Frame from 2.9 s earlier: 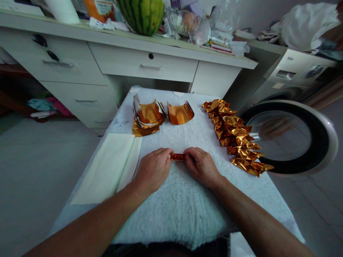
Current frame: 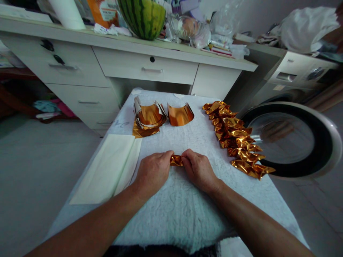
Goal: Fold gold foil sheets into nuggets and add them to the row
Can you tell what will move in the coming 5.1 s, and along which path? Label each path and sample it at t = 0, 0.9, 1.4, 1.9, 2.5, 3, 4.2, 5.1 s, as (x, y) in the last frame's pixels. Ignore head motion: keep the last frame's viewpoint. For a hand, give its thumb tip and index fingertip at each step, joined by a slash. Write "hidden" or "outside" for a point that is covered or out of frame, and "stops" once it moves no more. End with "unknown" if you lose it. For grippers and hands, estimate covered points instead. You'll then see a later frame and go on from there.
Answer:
gold foil nugget: (176, 161) (177, 162) (178, 162) (178, 163) (179, 159) (176, 158) (183, 161) (183, 162)
left hand: (166, 160)/(172, 155) (169, 161)/(173, 157) (168, 161)/(174, 157) (168, 162)/(174, 156) (170, 157)/(175, 154) (168, 149)/(174, 152) (176, 161)/(174, 162) (178, 161)/(173, 162)
right hand: (184, 158)/(182, 161) (184, 159)/(182, 159) (185, 158)/(181, 155) (184, 159)/(181, 157) (186, 164)/(183, 153) (185, 160)/(185, 160) (194, 164)/(191, 159) (192, 160)/(191, 159)

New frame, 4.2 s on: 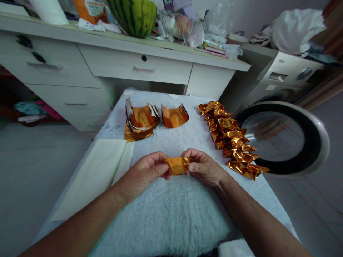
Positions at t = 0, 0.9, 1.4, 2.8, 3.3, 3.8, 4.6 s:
gold foil nugget: (177, 166) (177, 167) (177, 167) (185, 154) (232, 109) (227, 110) hidden
left hand: (170, 166)/(168, 167) (172, 166)/(167, 167) (171, 168)/(167, 167) (170, 173)/(173, 153) (169, 175)/(179, 158) (169, 175)/(180, 160) (170, 175)/(179, 166)
right hand: (188, 168)/(185, 163) (187, 164)/(185, 163) (185, 164)/(185, 160) (189, 150)/(192, 151) (236, 110)/(235, 108) (233, 110)/(231, 108) (191, 124)/(188, 124)

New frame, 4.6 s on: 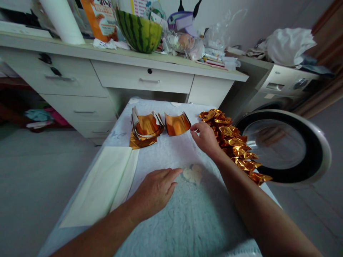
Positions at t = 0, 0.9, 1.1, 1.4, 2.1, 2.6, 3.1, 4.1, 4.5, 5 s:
gold foil sheet with white backing: (177, 125) (178, 125) (178, 126) (180, 129) (182, 151) (179, 152) (188, 155) (179, 180) (174, 172) (176, 175)
left hand: (174, 183)/(182, 173) (174, 184)/(180, 183) (173, 184)/(180, 183) (174, 184)/(180, 184) (167, 167)/(169, 167) (164, 162)/(164, 154) (158, 155)/(162, 151) (163, 170)/(166, 163) (175, 175)/(177, 180) (169, 173)/(170, 176)
right hand: (194, 132)/(191, 132) (190, 125)/(191, 128) (192, 127)/(192, 129) (195, 131)/(193, 130) (199, 145)/(199, 146) (199, 145)/(200, 146) (208, 149)/(204, 148) (198, 178)/(191, 178) (191, 171)/(190, 176) (182, 166)/(185, 166)

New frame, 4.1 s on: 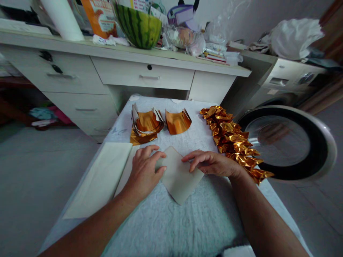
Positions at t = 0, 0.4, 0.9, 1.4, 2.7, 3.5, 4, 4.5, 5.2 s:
gold foil sheet with white backing: (178, 175) (173, 167) (176, 170) (173, 168) (174, 170) (175, 170) (175, 170) (175, 172) (172, 171)
left hand: (163, 166)/(165, 159) (175, 170)/(176, 175) (169, 169)/(170, 171) (165, 166)/(165, 157) (168, 164)/(170, 167) (169, 161)/(170, 167) (169, 161)/(169, 168) (169, 161)/(169, 169) (163, 164)/(163, 165)
right hand: (198, 173)/(190, 174) (191, 166)/(190, 171) (182, 161)/(185, 162) (181, 162)/(181, 152) (182, 161)/(182, 158) (183, 155)/(184, 161) (183, 155)/(184, 161) (182, 155)/(182, 161) (180, 159)/(180, 161)

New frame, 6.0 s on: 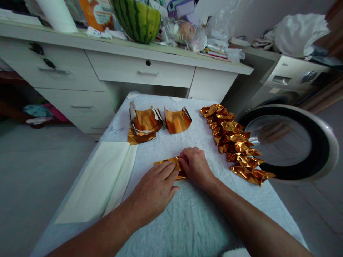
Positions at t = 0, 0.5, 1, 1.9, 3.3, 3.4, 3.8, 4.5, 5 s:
left hand: (176, 186)/(180, 172) (184, 206)/(182, 174) (186, 206)/(182, 174) (171, 192)/(173, 184) (169, 209)/(171, 189) (165, 209)/(167, 191) (163, 207)/(166, 190) (156, 208)/(161, 194) (161, 198)/(161, 193)
right hand: (181, 159)/(181, 162) (181, 158)/(182, 160) (180, 158)/(176, 163) (177, 167)/(175, 163) (184, 177)/(175, 162) (184, 177)/(176, 162) (166, 183)/(174, 163) (185, 179)/(175, 158) (194, 178)/(178, 156)

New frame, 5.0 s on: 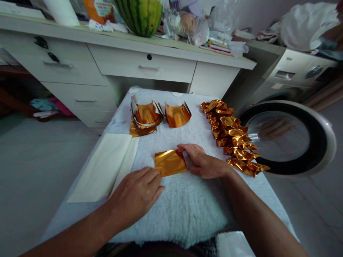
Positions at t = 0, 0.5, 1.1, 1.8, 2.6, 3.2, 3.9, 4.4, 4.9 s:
left hand: (160, 185)/(161, 181) (167, 174)/(168, 172) (162, 170)/(164, 174) (161, 164)/(162, 168) (161, 162)/(159, 170) (161, 163)/(159, 169) (160, 163)/(158, 169) stops
right hand: (191, 169)/(177, 149) (182, 174)/(178, 159) (182, 168)/(180, 165) (183, 160)/(182, 162) (183, 159)/(184, 162) (183, 159)/(186, 162) (183, 159)/(186, 163) (185, 158)/(185, 163) (184, 156)/(186, 162)

